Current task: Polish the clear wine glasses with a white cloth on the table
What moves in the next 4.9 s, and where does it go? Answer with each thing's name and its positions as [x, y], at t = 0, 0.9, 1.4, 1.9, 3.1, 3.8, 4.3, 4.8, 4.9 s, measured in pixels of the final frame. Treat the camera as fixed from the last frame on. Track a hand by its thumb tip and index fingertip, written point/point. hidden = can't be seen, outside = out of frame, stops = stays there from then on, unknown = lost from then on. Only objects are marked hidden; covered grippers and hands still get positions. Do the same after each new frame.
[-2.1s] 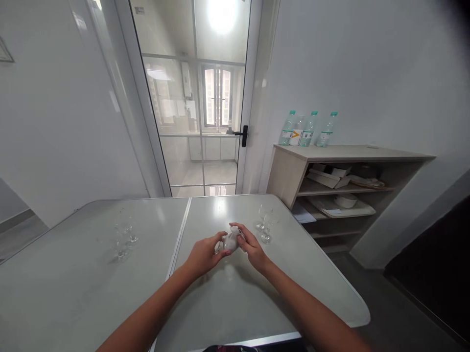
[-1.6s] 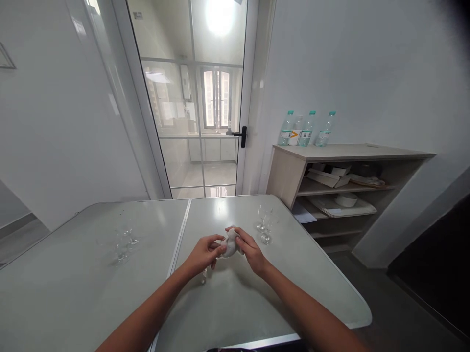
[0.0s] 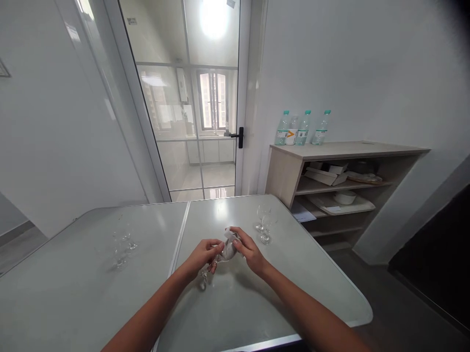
white cloth: [229, 245] [229, 243] [226, 243] [229, 240] [229, 239] [227, 240] [230, 239] [234, 235] [240, 229]
clear wine glass: [219, 257] [223, 250] [222, 249] [223, 248] [225, 247] [223, 247] [223, 246] [228, 244] [228, 244]
left hand: [226, 243]/[228, 250] [227, 256]/[224, 241] [227, 256]/[224, 240] [228, 254]/[225, 241] [228, 257]/[225, 240] [228, 256]/[224, 239] [228, 254]/[224, 238] stops
right hand: [234, 239]/[228, 231] [234, 237]/[226, 236] [229, 242]/[222, 235] [231, 239]/[228, 234] [235, 236]/[230, 225] [233, 236]/[229, 228] [230, 240]/[228, 231] [236, 231]/[234, 226] [243, 226]/[242, 219]

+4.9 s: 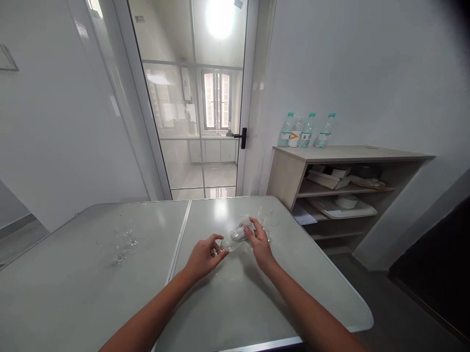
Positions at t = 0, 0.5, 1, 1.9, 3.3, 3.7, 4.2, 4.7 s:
white cloth: [242, 230] [234, 235] [230, 238] [234, 221] [231, 244] [228, 255] [228, 228] [224, 242]
clear wine glass: [229, 243] [232, 253] [231, 253] [220, 239] [228, 250] [221, 244] [214, 232] [223, 245]
left hand: [226, 252]/[224, 241] [230, 262]/[224, 255] [228, 263]/[219, 258] [218, 235]/[222, 237] [229, 257]/[222, 243] [219, 240]/[209, 234] [213, 232]/[207, 237] [221, 256]/[220, 249]
right hand: [244, 227]/[243, 219] [241, 231]/[233, 233] [237, 235]/[230, 237] [235, 245]/[226, 231] [237, 238]/[229, 241] [242, 230]/[228, 233] [227, 256]/[218, 237] [226, 254]/[219, 241]

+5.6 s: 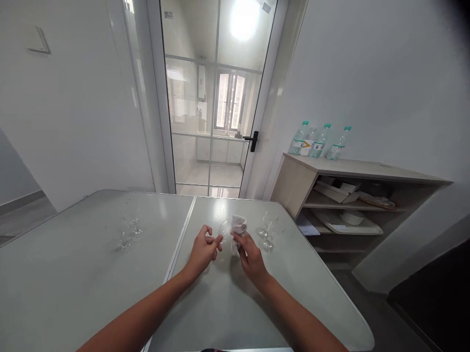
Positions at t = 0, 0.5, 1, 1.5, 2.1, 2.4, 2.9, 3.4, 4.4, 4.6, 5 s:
white cloth: [238, 231] [225, 249] [243, 256] [239, 249] [230, 255] [233, 263] [229, 255] [228, 268] [230, 245] [226, 266] [228, 255]
clear wine glass: [222, 237] [227, 248] [238, 257] [232, 249] [228, 238] [223, 242] [223, 242] [225, 244] [223, 240] stops
left hand: [222, 235]/[212, 237] [224, 254]/[222, 247] [229, 261]/[226, 254] [230, 245]/[224, 236] [227, 242]/[225, 238] [227, 243]/[223, 231] [225, 241]/[223, 230] [222, 237]/[226, 232] [227, 241]/[223, 230] [220, 236]/[224, 231] [225, 238]/[223, 232]
right hand: [239, 247]/[231, 235] [233, 252]/[223, 239] [236, 247]/[233, 248] [241, 237]/[232, 238] [230, 245]/[226, 241] [227, 248]/[223, 249] [227, 250]/[224, 252] [224, 256]/[222, 261] [228, 250]/[227, 251] [225, 252]/[222, 260] [225, 251]/[224, 254]

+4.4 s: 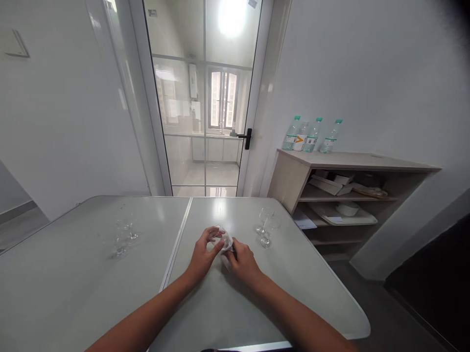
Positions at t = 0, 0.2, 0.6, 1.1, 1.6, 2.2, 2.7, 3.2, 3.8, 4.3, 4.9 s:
white cloth: [227, 244] [223, 266] [225, 255] [225, 259] [223, 267] [223, 264] [235, 250] [239, 261] [240, 262] [241, 263] [244, 256]
clear wine glass: [220, 241] [219, 242] [218, 241] [218, 240] [218, 242] [218, 241] [216, 250] [229, 268] [229, 268] [232, 273] [232, 269]
left hand: [223, 241]/[219, 231] [216, 236]/[220, 231] [221, 238]/[220, 232] [220, 238]/[221, 232] [219, 237]/[222, 232] [217, 238]/[220, 229] [223, 265]/[218, 235] [230, 281]/[235, 255] [227, 275]/[236, 257] [230, 281]/[242, 264] [230, 278]/[239, 259]
right hand: [225, 250]/[224, 251] [221, 252]/[220, 260] [222, 251]/[221, 254] [221, 253]/[221, 258] [219, 256]/[220, 260] [223, 249]/[221, 257] [243, 229]/[236, 233] [229, 244]/[230, 243] [231, 241]/[229, 245] [231, 242]/[229, 245] [234, 243]/[234, 240]

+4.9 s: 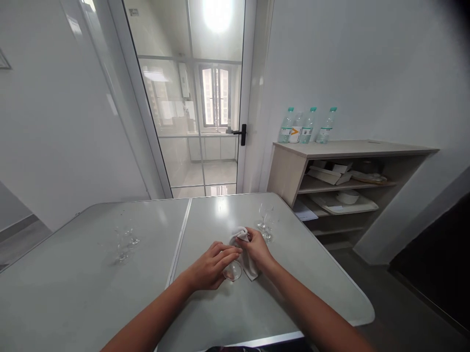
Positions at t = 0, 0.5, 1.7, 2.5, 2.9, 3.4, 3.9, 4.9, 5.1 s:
white cloth: [245, 252] [245, 253] [241, 261] [247, 276] [254, 292] [257, 277] [259, 268] [257, 271] [257, 272]
clear wine glass: [233, 266] [229, 260] [230, 263] [215, 240] [219, 243] [240, 226] [248, 218] stops
left hand: [232, 275]/[239, 256] [232, 272]/[235, 247] [232, 274]/[237, 250] [222, 241]/[214, 227] [223, 241]/[217, 228] [221, 238]/[216, 226] [216, 236]/[215, 231] [160, 219]/[157, 212] [158, 219]/[154, 210]
right hand: [234, 240]/[235, 237] [232, 242]/[233, 240] [230, 247]/[230, 242] [235, 256]/[228, 248] [232, 270]/[218, 258] [245, 253]/[236, 237] [251, 242]/[246, 228] [251, 240]/[248, 240] [250, 241]/[246, 239]

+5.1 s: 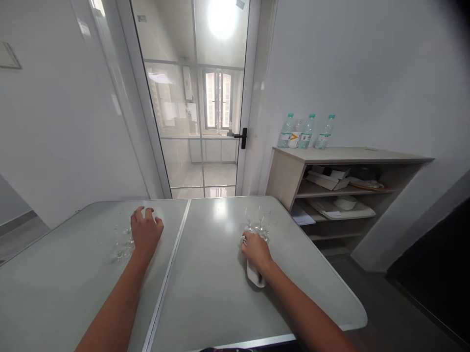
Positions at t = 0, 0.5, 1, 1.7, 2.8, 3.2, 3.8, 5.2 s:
white cloth: [254, 275] [253, 274] [250, 282] [246, 290] [238, 266] [222, 259] [230, 254] [224, 260]
clear wine glass: [128, 232] [130, 230] [152, 227] [222, 253] [220, 249] [212, 241] [214, 241] [213, 233]
left hand: [157, 218]/[154, 209] [145, 222]/[148, 215] [151, 224]/[162, 218] [233, 269]/[241, 272] [232, 250]/[222, 241] [220, 241]/[213, 234] [223, 245]/[218, 237] [215, 234]/[212, 229]
right hand: [248, 244]/[244, 242] [247, 245]/[243, 242] [239, 251]/[236, 250] [223, 261]/[217, 256] [237, 232]/[231, 233] [230, 237]/[231, 245] [234, 238]/[237, 239] [230, 254]/[230, 242]

